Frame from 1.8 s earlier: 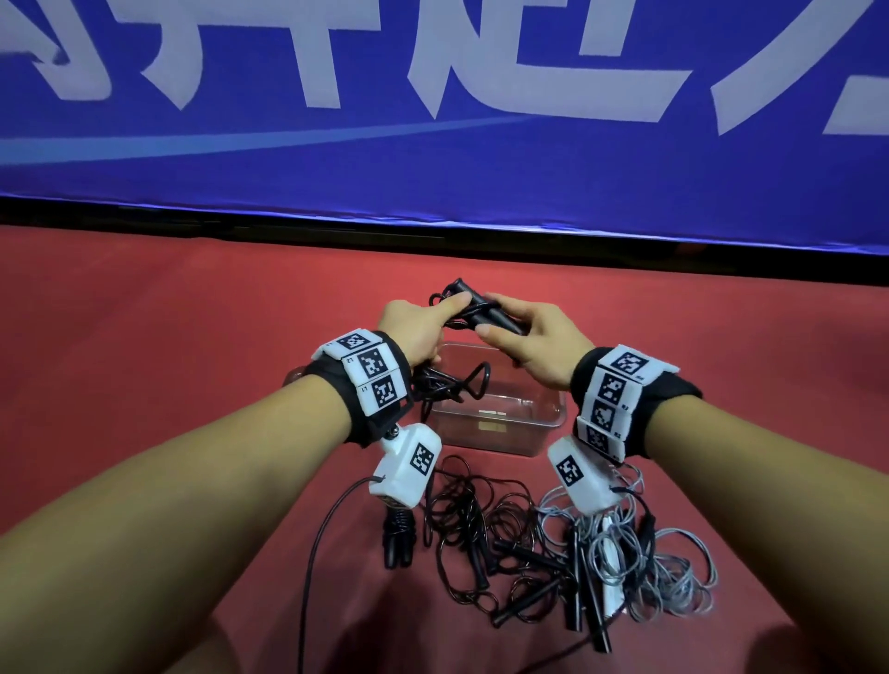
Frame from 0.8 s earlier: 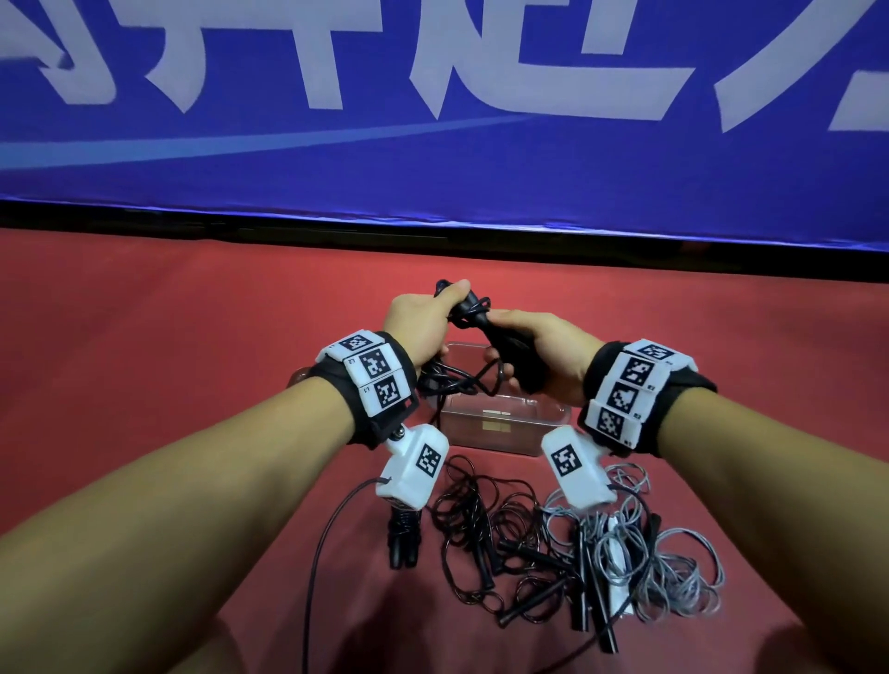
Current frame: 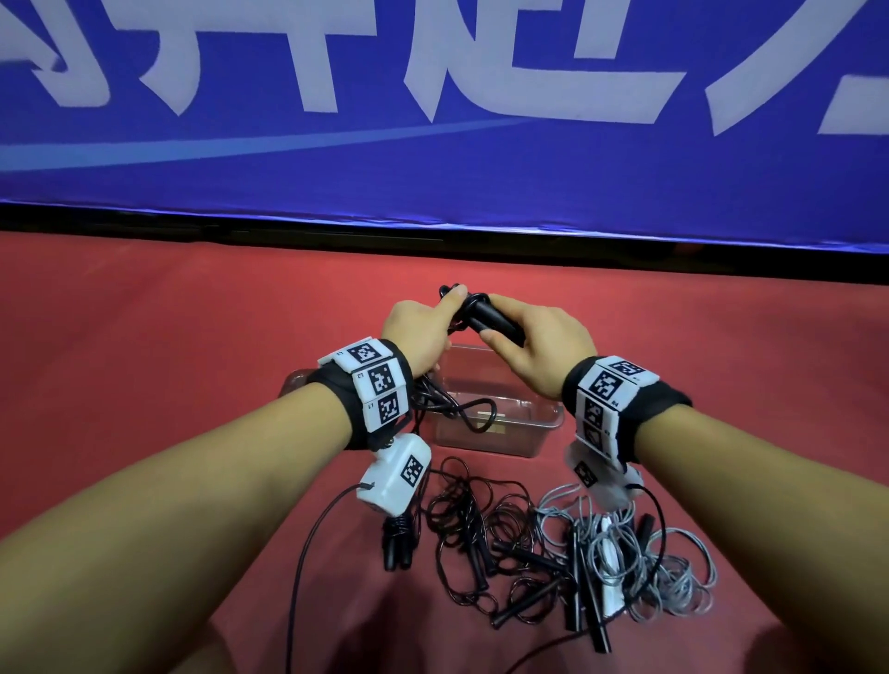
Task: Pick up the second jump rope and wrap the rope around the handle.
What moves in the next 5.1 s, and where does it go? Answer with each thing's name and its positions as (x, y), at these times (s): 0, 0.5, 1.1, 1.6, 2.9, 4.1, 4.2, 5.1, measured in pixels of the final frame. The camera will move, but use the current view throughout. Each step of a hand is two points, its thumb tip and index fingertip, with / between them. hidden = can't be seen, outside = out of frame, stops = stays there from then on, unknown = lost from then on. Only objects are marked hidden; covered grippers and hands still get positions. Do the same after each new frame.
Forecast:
black jump rope: (486, 317) (470, 327) (483, 314) (473, 320) (488, 300) (487, 302) (489, 307) (479, 317)
left hand: (461, 281)/(454, 333) (454, 293)/(453, 321) (461, 277)/(465, 312) (456, 280)/(450, 322) (439, 290)/(454, 289) (463, 277)/(456, 299) (463, 276)/(460, 303) (452, 271)/(468, 301)
right hand: (484, 329)/(472, 296) (464, 347)/(459, 293) (469, 334)/(472, 280) (464, 345)/(465, 279) (477, 322)/(486, 267) (488, 330)/(477, 264) (491, 332)/(476, 265) (470, 333)/(467, 288)

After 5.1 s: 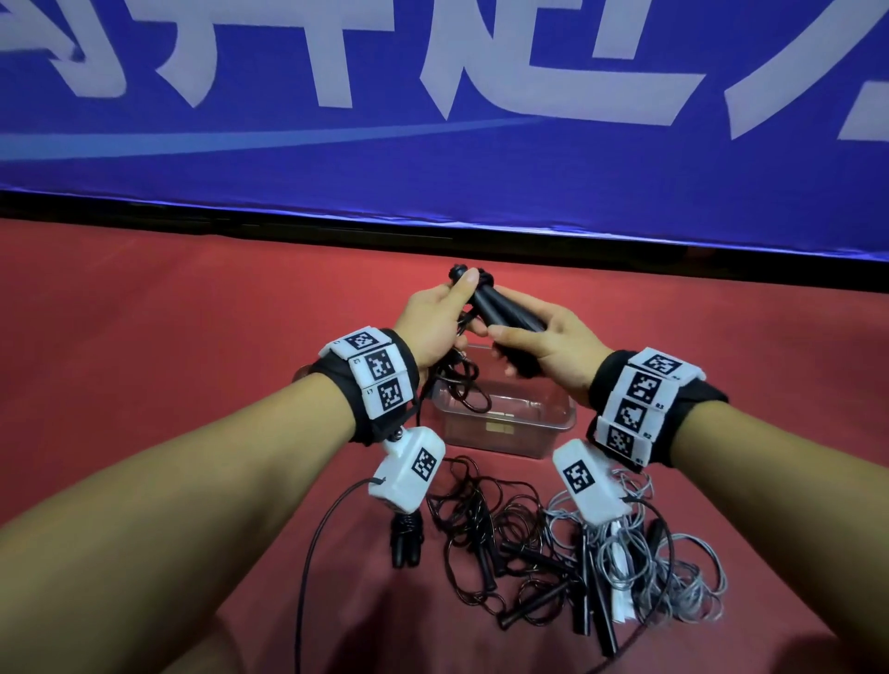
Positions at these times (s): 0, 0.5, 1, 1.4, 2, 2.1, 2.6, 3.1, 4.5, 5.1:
black jump rope: (499, 315) (491, 303) (503, 317) (497, 304) (504, 324) (507, 321) (505, 309) (510, 301) (491, 310) (508, 316)
left hand: (473, 269)/(487, 299) (473, 264)/(475, 293) (471, 270)/(480, 288) (475, 281)/(465, 285) (478, 279)/(474, 270) (485, 281)/(482, 268) (488, 323)/(486, 330) (494, 295)/(496, 329) (482, 288)/(484, 269) (481, 321)/(490, 261)
right hand: (490, 332)/(487, 286) (496, 327)/(488, 260) (501, 305)/(479, 289) (496, 317)/(491, 268) (494, 322)/(475, 312) (494, 325)/(476, 311) (489, 336)/(490, 277) (498, 330)/(498, 265) (489, 335)/(489, 269) (497, 335)/(495, 283)

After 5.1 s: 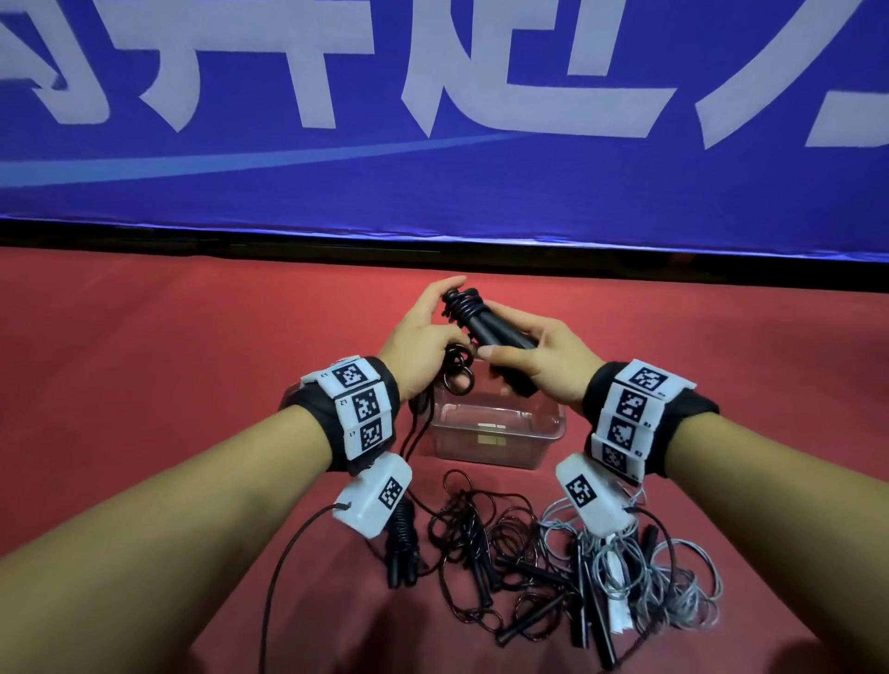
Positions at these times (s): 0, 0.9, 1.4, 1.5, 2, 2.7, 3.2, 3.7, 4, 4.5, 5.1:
black jump rope: (490, 331) (495, 337) (485, 321) (482, 320) (490, 332) (484, 314) (490, 331) (506, 319) (532, 291) (504, 308) (499, 298)
left hand: (464, 336)/(470, 277) (467, 322)/(467, 289) (469, 321)/(469, 267) (466, 307)/(471, 267) (458, 303)/(471, 284) (460, 320)/(475, 269) (471, 322)/(488, 283) (474, 355)/(486, 266) (436, 353)/(467, 275) (487, 335)/(438, 288) (455, 400)/(460, 309)
right hand: (480, 350)/(477, 299) (494, 319)/(479, 307) (498, 324)/(486, 289) (487, 334)/(478, 291) (494, 342)/(479, 319) (484, 339)/(487, 284) (498, 310)/(473, 340) (511, 306)/(492, 292) (537, 304)/(535, 270) (510, 319)/(503, 280) (506, 311)/(500, 271)

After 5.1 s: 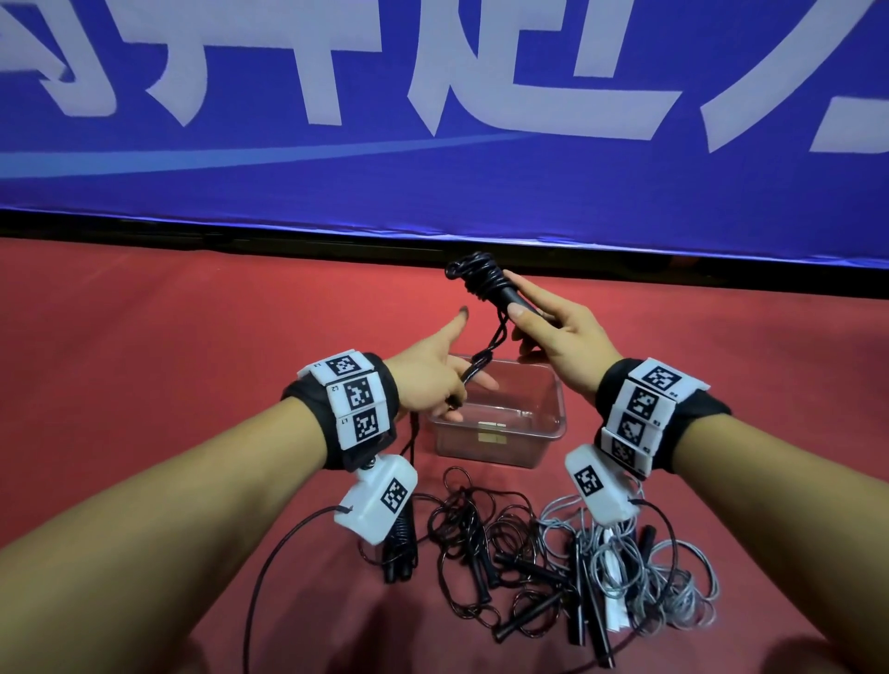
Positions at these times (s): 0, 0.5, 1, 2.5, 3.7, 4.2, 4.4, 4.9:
black jump rope: (503, 296) (505, 296) (501, 310) (491, 334) (490, 318) (487, 315) (487, 315) (475, 321)
left hand: (458, 396)/(464, 306) (482, 348)/(475, 339) (474, 326)/(476, 352) (469, 301)/(474, 285) (479, 300)/(483, 277) (479, 327)/(477, 262) (470, 327)/(475, 267) (468, 307)/(471, 279)
right hand: (510, 308)/(504, 269) (512, 309)/(506, 270) (497, 325)/(493, 279) (496, 305)/(467, 335) (478, 333)/(482, 296) (484, 340)/(480, 302) (485, 342)/(480, 298) (475, 347)/(474, 298)

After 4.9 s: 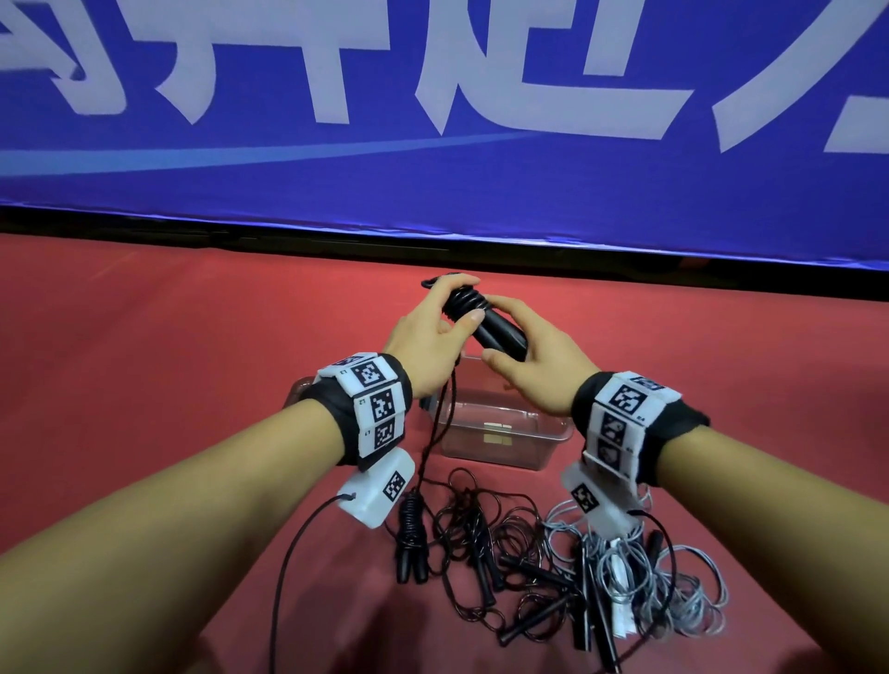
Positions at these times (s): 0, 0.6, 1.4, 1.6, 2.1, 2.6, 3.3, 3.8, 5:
left hand: (476, 308)/(479, 279) (471, 332)/(483, 255) (479, 312)/(478, 280) (482, 303)/(481, 286) (480, 323)/(480, 297) (471, 327)/(485, 283) (472, 317)/(484, 286) (488, 346)/(487, 307) (467, 320)/(477, 307)
right hand: (482, 349)/(482, 299) (508, 311)/(498, 297) (477, 348)/(496, 297) (473, 353)/(487, 301) (492, 346)/(478, 309) (502, 346)/(492, 284) (493, 350)/(520, 322) (493, 333)/(499, 342) (500, 318)/(487, 335)

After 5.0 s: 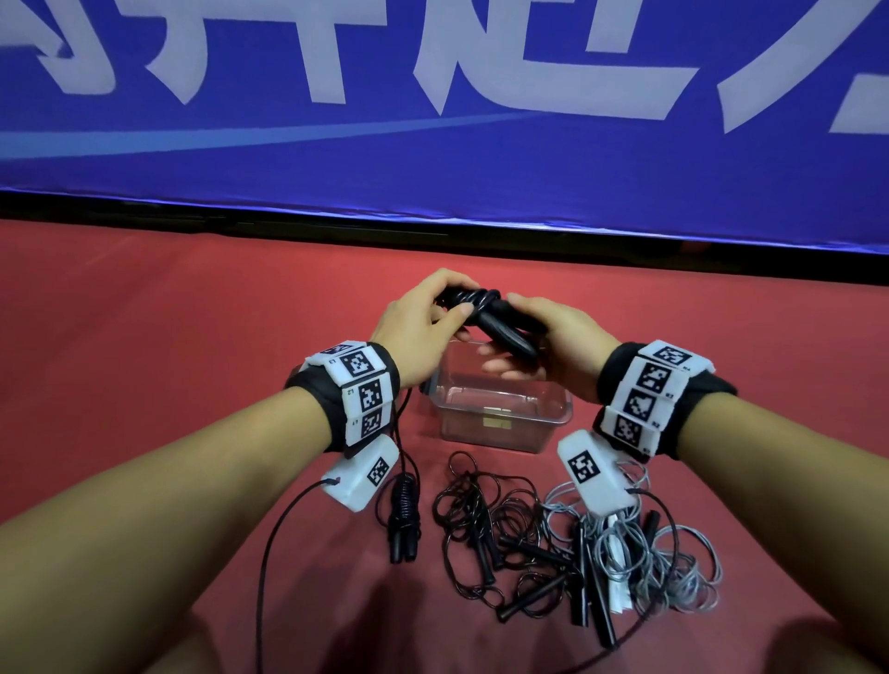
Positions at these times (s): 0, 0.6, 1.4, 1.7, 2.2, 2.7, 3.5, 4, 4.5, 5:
black jump rope: (490, 314) (489, 300) (490, 301) (482, 302) (488, 301) (491, 301) (483, 301) (484, 299) (499, 298) (486, 285)
left hand: (468, 301)/(479, 288) (474, 288)/(487, 260) (465, 326)/(486, 257) (460, 310)/(488, 263) (469, 336)/(480, 246) (467, 326)/(486, 253) (490, 297)/(479, 235) (478, 289)/(436, 256) (484, 301)/(450, 240) (485, 268)/(450, 234)
right hand: (501, 300)/(488, 317) (494, 325)/(491, 264) (490, 317)/(491, 317) (478, 334)/(492, 303) (491, 327)/(503, 295) (498, 324)/(499, 278) (499, 301)/(487, 313) (484, 320)/(498, 300) (516, 287)/(494, 292) (486, 306)/(494, 281)

